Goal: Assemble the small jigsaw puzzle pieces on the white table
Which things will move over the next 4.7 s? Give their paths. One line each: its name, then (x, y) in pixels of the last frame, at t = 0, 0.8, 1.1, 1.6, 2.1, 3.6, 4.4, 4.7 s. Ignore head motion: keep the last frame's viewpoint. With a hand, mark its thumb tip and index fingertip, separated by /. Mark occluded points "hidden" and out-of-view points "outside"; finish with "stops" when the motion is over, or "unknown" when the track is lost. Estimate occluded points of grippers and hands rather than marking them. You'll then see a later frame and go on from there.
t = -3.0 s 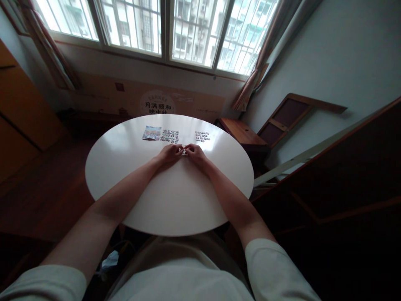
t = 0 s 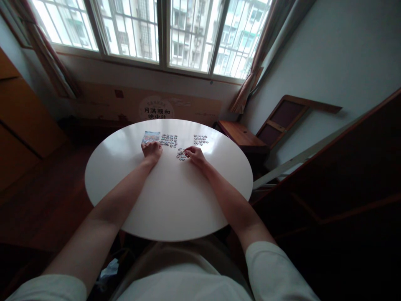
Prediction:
small jigsaw puzzle piece: hidden hidden (187, 152) (187, 147) (184, 149) (167, 148) (171, 147) hidden
left hand: (160, 147)/(159, 148) (175, 152)/(175, 151) (176, 154)/(178, 153) (179, 153)/(181, 151) (182, 154)/(185, 148) (170, 148)/(167, 144) (173, 146)/(173, 143) (182, 151)/(183, 150)

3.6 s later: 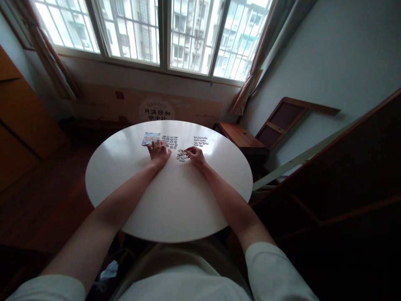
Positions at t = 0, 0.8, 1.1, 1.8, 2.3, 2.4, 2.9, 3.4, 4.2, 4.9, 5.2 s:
small jigsaw puzzle piece: hidden hidden (184, 151) (179, 151) (165, 147) (167, 149) (166, 149) hidden hidden hidden hidden
left hand: (170, 149)/(167, 145) (173, 147)/(173, 144) (182, 152)/(182, 151) (179, 152)/(179, 151) (167, 149)/(168, 147) (168, 150)/(169, 149) (166, 150)/(167, 150) (180, 154)/(182, 153) (183, 155)/(184, 151) (182, 156)/(183, 154) (182, 155)/(181, 154)
right hand: (184, 151)/(186, 151) (184, 151)/(186, 152) (185, 150)/(186, 151) (182, 153)/(184, 154) (186, 151)/(186, 152) (188, 149)/(188, 150) (187, 157)/(185, 156) (189, 159)/(188, 157) (187, 153)/(185, 152) stops

